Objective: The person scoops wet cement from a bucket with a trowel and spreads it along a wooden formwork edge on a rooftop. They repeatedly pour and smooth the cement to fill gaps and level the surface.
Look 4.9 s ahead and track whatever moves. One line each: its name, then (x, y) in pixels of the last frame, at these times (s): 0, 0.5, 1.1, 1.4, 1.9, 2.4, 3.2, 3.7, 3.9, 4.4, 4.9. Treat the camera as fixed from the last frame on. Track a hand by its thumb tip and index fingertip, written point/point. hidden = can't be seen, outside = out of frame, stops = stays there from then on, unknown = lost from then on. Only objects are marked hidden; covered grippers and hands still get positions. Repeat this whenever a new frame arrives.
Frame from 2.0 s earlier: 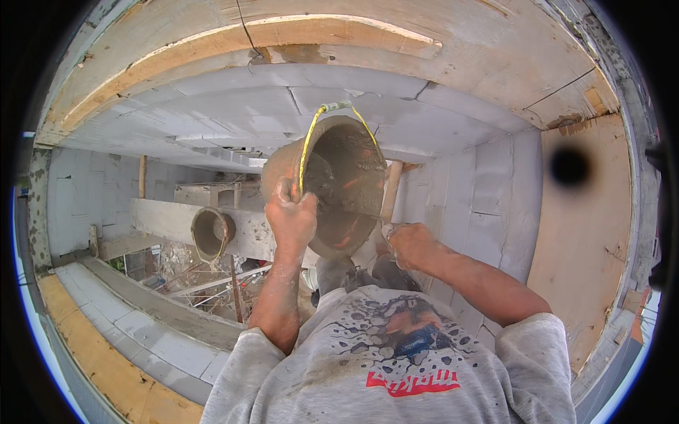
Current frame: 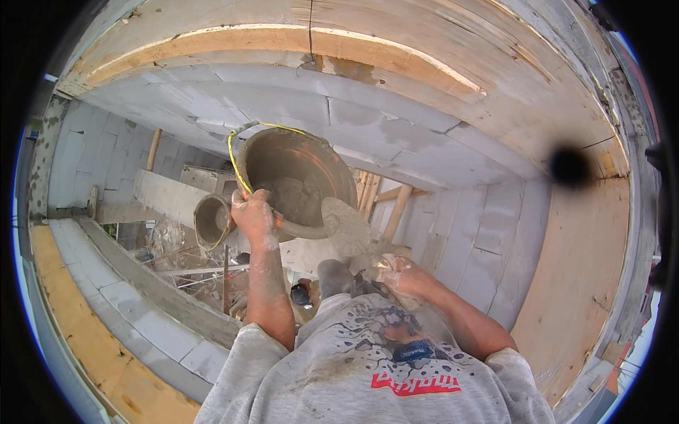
cement bucket with yellow handle: (295, 182) (312, 193) (321, 200) (334, 211) (321, 223) (353, 207) (365, 200) stops
trowel with wooden handle: (355, 235) (353, 197) (337, 224) (349, 184) (339, 252) (386, 226) (636, 135) (639, 125) (636, 137) (640, 143) (637, 149)
left hand: (262, 191)/(254, 195) (275, 200)/(271, 193) (288, 202)/(284, 191) (310, 206)/(304, 200) (309, 205)/(294, 201) (288, 212)/(281, 191) (324, 208)/(316, 200) (318, 202)/(313, 196) (328, 201)/(324, 193) stops
right hand: (376, 277)/(377, 277) (395, 238)/(399, 233) (378, 254)/(378, 244) (377, 193)/(372, 181) (362, 266)/(360, 258) (441, 247)/(435, 233) (648, 188)/(651, 180) (640, 182)/(646, 172) (641, 192)/(645, 183) (645, 195)/(645, 187) (639, 199)/(639, 190)

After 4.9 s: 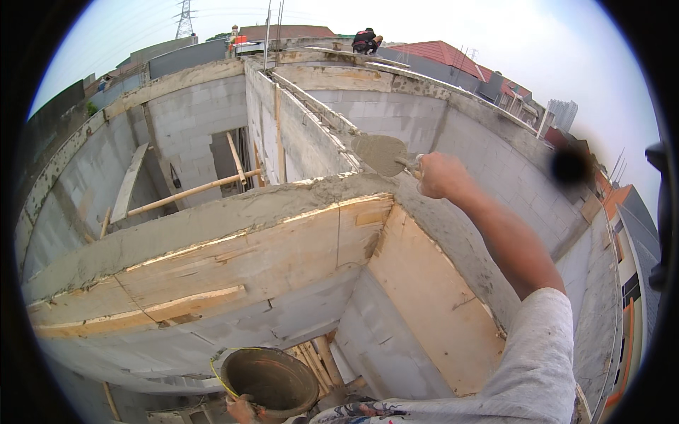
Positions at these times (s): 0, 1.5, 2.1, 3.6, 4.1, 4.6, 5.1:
cement bucket with yellow handle: (268, 383) (267, 385) (263, 389) (239, 397) (217, 392) (242, 391) (250, 395)
trowel with wooden handle: (395, 159) (398, 176) (371, 184) (275, 383) (248, 418) (283, 348) (340, 176)
left hand: (243, 396)/(238, 392) (246, 398)/(242, 395) (242, 402)/(237, 398) (216, 397)/(209, 398) (197, 398)/(190, 400) (213, 400)/(209, 400) (223, 406)/(219, 402)
right hand: (431, 185)/(428, 178) (411, 188)/(417, 184) (389, 196)/(393, 194) (296, 389)/(292, 380) outside/(283, 422) (343, 362)/(334, 352) (383, 204)/(383, 184)

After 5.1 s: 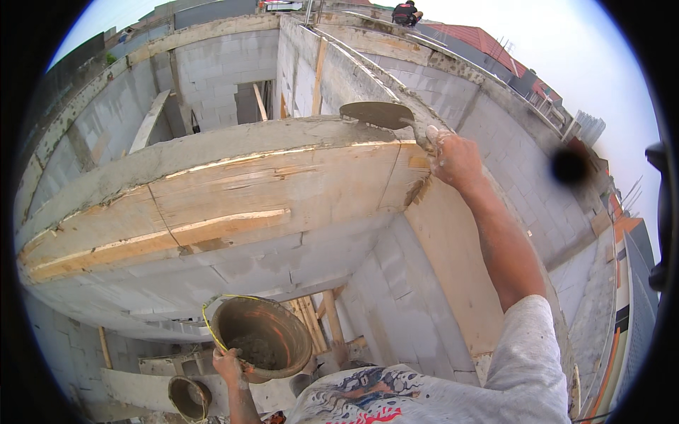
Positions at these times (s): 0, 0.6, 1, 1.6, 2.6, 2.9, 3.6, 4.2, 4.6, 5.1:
cement bucket with yellow handle: (261, 338) (261, 337) (264, 339) (266, 337) (337, 313) (347, 316) (353, 305) (365, 328) (381, 352) (390, 370)
trowel with wooden handle: (399, 120) (343, 135) (437, 141) (422, 147) (495, 170) (482, 148) (561, 342) outside (588, 411) (398, 370)
left hand: (231, 349)/(227, 345) (234, 348)/(229, 342) (238, 350)/(233, 345) (239, 345)/(236, 340) (308, 317)/(304, 312) (322, 311)/(318, 308) (329, 292)/(327, 287) (347, 305)/(347, 298) (366, 326)/(368, 321) (375, 345)/(384, 338)
right hand: (435, 152)/(437, 134) (366, 134)/(375, 142) (445, 143)/(450, 151) (433, 148)/(441, 157) (507, 172)/(511, 181) (497, 155)/(499, 164) (564, 348)/(562, 353) outside outside (379, 401)/(386, 395)

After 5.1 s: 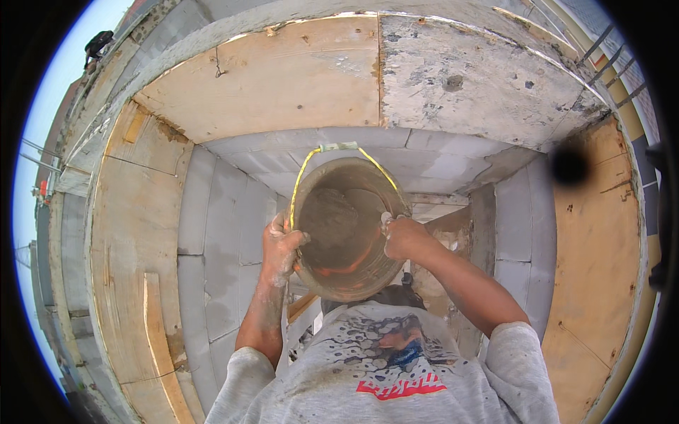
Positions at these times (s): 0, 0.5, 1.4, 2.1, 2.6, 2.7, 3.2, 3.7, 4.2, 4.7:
cement bucket with yellow handle: (348, 229) (320, 220) (357, 228) (378, 218) (388, 223) (393, 225) (399, 238) (356, 220) (395, 234) (440, 251)
trowel with wooden handle: (366, 212) (317, 213) (350, 237) (365, 242) (403, 179) (411, 182) (386, 255) (366, 251) (454, 231) (625, 211)
left hand: (304, 235)/(303, 221) (267, 222)/(268, 199) (314, 228)/(311, 216) (341, 218)/(336, 210) (363, 214)/(355, 210) (373, 212)/(369, 206) (404, 202)/(391, 198) (307, 216)/(302, 202) (375, 230)/(370, 220) (424, 241)/(423, 235)
right hand: (391, 250)/(392, 236) (356, 242)/(351, 230) (390, 260)/(375, 235) (398, 264)/(389, 243) (426, 217)/(425, 208) (431, 205)/(431, 196) (407, 268)/(400, 258) (403, 264)/(403, 254) (481, 264)/(490, 260) (636, 268)/(639, 264)

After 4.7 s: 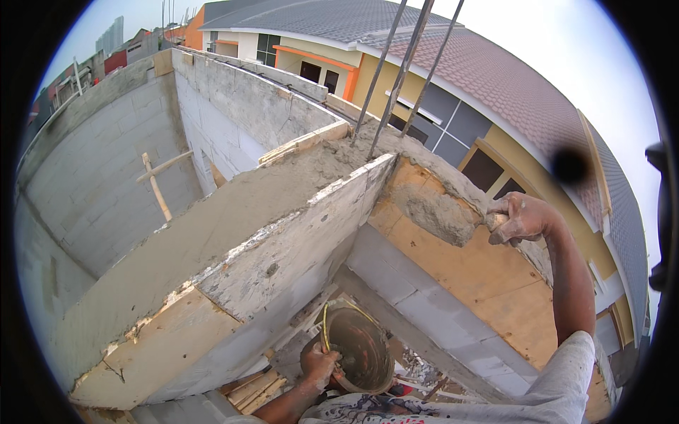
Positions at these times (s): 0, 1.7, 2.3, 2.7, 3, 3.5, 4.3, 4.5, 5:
cement bucket with yellow handle: (353, 348) (322, 341) (325, 336) (317, 338) (314, 341) (320, 340) (328, 337) (348, 337) (359, 339)
trowel with wooden handle: (456, 218) (401, 109) (401, 129) (398, 124) (401, 143) (396, 161) (392, 345) (359, 325) (349, 339)
left hand: (336, 352)/(332, 349) (319, 344)/(313, 341) (315, 339)/(311, 335) (308, 341)/(303, 337) (306, 344)/(301, 340) (312, 342)/(309, 339) (299, 337)/(298, 330) (320, 337)/(318, 330) (322, 333)/(319, 323)
right hand: (495, 241)/(496, 232) (426, 140)/(426, 135) (421, 144)/(421, 141) (423, 143)/(424, 139) (423, 144)/(421, 139) (439, 170)/(440, 162) (421, 361)/(414, 350) (379, 347)/(377, 333) (369, 372)/(366, 363)

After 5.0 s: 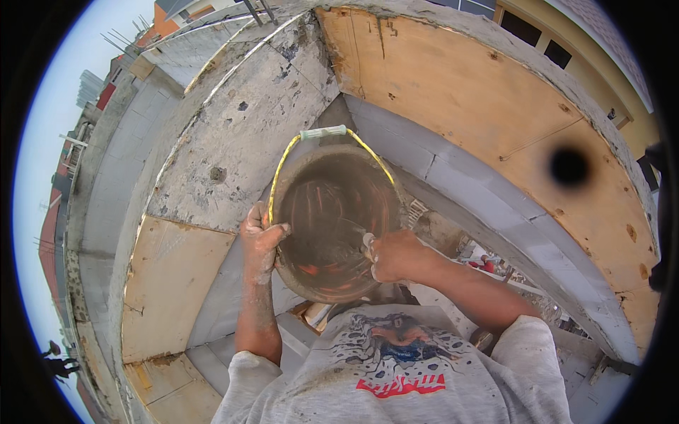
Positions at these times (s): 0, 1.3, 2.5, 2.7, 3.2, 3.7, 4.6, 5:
cement bucket with yellow handle: (337, 225) (319, 224) (331, 215) (329, 212) (352, 215) (331, 230) (339, 230) (343, 229)
trowel with wooden handle: (352, 227) (337, 196) (353, 188) (345, 229) (368, 196) (345, 255) (380, 203) (270, 14)
left hand: (288, 225)/(283, 214) (280, 231)/(262, 232) (297, 222)/(276, 227) (298, 217)/(277, 222) (330, 206)/(328, 193) (326, 222)/(315, 215) (310, 234)/(303, 232) (326, 235)/(322, 233)
right hand: (380, 265)/(379, 254) (363, 251)/(361, 244) (372, 241)/(374, 234) (369, 247)/(372, 241) (388, 219)/(392, 209) (351, 267)/(356, 260) (425, 217)/(418, 201) outside

